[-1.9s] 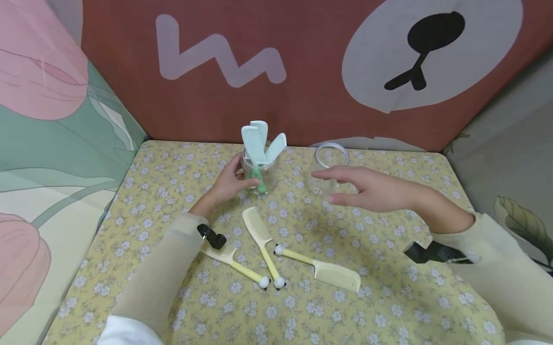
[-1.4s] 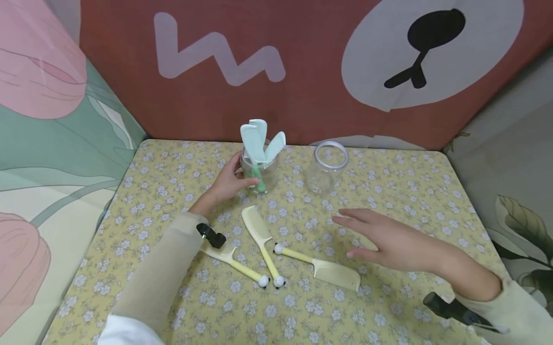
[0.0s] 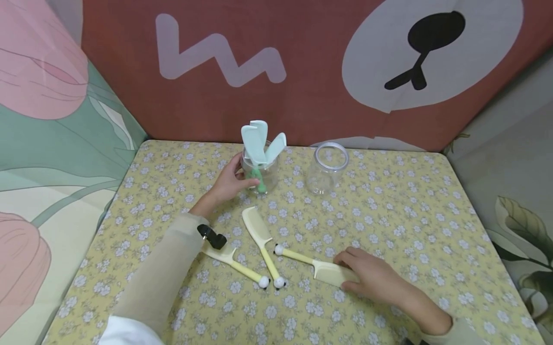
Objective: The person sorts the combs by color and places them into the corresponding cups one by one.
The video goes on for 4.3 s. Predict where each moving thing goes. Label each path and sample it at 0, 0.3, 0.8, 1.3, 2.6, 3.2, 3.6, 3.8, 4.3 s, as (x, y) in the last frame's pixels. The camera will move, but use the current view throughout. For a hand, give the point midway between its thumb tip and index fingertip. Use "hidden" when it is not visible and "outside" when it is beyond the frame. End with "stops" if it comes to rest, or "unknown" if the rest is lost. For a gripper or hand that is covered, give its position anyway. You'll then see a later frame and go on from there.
yellow comb with panda handle: (318, 265) (318, 265) (318, 266) (318, 266) (334, 248) (383, 191) (389, 149) (380, 142) hidden
right hand: (339, 277) (339, 277) (339, 277) (340, 278) (358, 242) (415, 184) (419, 138) (404, 125) unknown

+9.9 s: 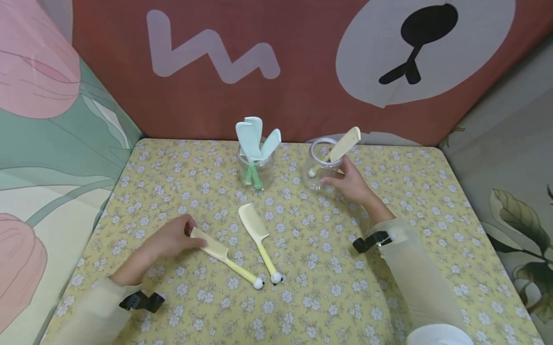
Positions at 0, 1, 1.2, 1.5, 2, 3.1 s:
yellow comb with panda handle: (225, 258) (225, 249) (225, 247) (226, 243) (233, 218) hidden
left hand: (201, 239) (209, 222) (210, 219) (211, 213) (216, 190) unknown

